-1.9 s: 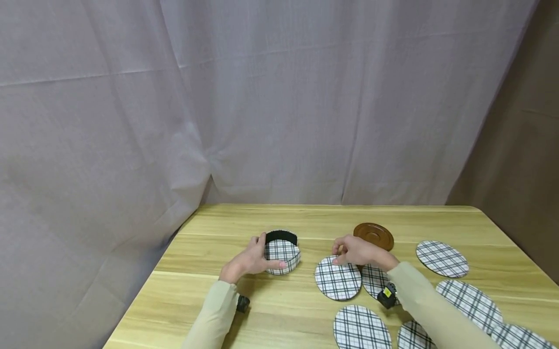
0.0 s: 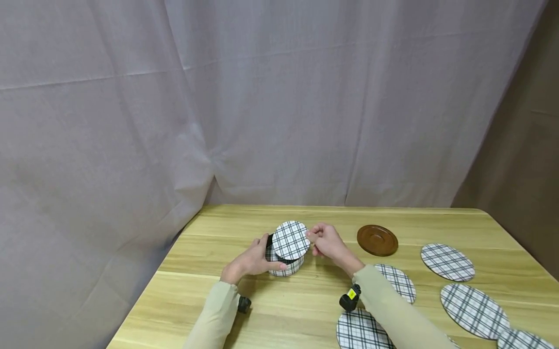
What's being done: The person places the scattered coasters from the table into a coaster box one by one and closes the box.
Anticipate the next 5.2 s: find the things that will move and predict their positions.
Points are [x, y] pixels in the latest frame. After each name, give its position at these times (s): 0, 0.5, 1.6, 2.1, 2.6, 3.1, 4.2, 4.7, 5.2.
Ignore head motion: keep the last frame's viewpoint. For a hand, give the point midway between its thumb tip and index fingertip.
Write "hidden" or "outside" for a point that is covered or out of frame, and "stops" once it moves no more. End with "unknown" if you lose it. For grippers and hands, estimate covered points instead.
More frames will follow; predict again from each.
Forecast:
round plaid coaster: [291, 240] [284, 247] [281, 254] stops
round plaid coaster: [362, 334] [362, 334] [362, 334] [362, 334] [362, 334] [362, 334] [360, 325] [341, 312] [322, 286]
right hand: [316, 234] [307, 240] [320, 242] [327, 264] [339, 293] [357, 317] [356, 301] [344, 285] [336, 265]

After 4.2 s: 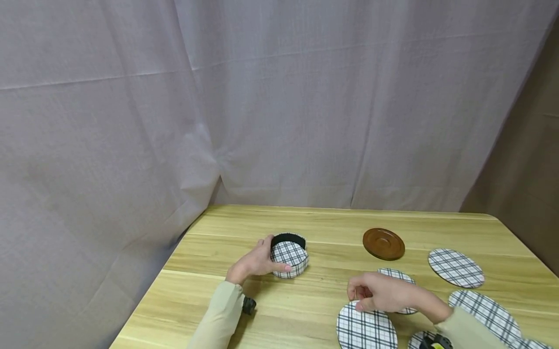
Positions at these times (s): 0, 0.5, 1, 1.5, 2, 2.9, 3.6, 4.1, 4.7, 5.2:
round plaid coaster: [366, 329] [347, 315] [327, 289] [314, 262] [303, 246] [292, 246] [289, 254] stops
right hand: [362, 304] [350, 288] [341, 268] [335, 247] [327, 237] [316, 238] [320, 239] [333, 246] [355, 264] [374, 268]

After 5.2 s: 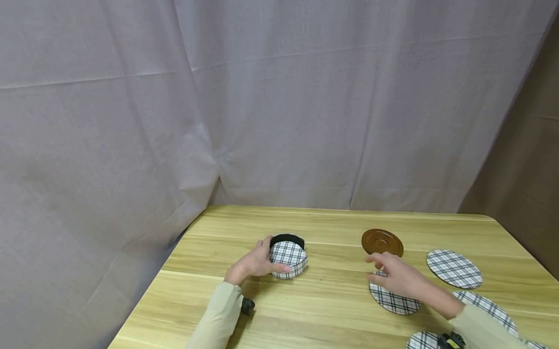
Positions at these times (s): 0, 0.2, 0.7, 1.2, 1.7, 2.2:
round plaid coaster: [393, 298] [393, 298] [393, 298] [394, 292] [393, 288] [388, 285]
right hand: [373, 268] [384, 271] [394, 275] [399, 279] [397, 269] [392, 260]

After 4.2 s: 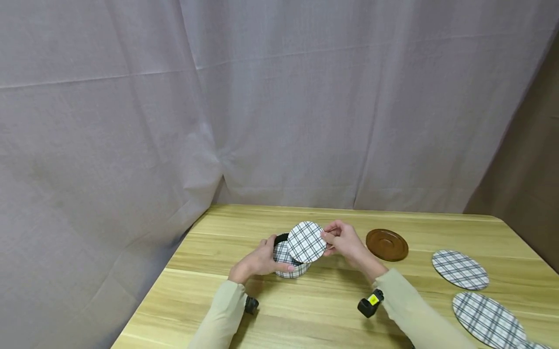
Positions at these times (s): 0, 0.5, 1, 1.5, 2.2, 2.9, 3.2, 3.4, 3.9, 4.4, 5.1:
round plaid coaster: [307, 242] [294, 246] [289, 248] [290, 254] stops
right hand: [330, 232] [318, 237] [311, 240] [326, 241] [353, 269] [390, 300] [412, 321] [420, 326] [435, 337] [440, 337] [433, 317]

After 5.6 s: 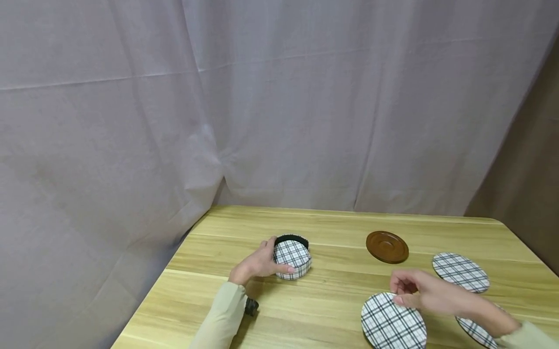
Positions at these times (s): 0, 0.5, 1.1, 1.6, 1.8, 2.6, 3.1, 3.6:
round plaid coaster: [393, 324] [355, 291] [322, 259] [307, 245] [303, 241] [291, 249] [292, 254] [292, 254]
right hand: [403, 296] [372, 270] [342, 244] [329, 232] [325, 231] [313, 239] [320, 238] unknown

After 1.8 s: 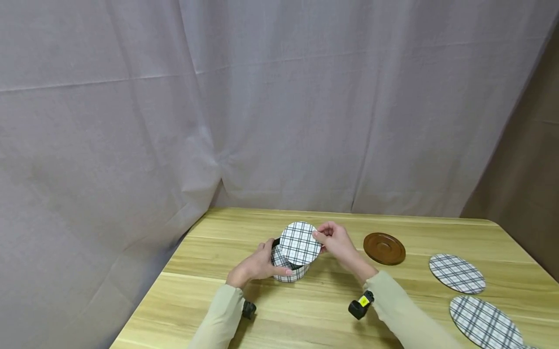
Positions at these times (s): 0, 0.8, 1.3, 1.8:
round plaid coaster: [300, 243] [289, 250] [290, 256] [290, 256]
right hand: [323, 232] [310, 240] [318, 239] unknown

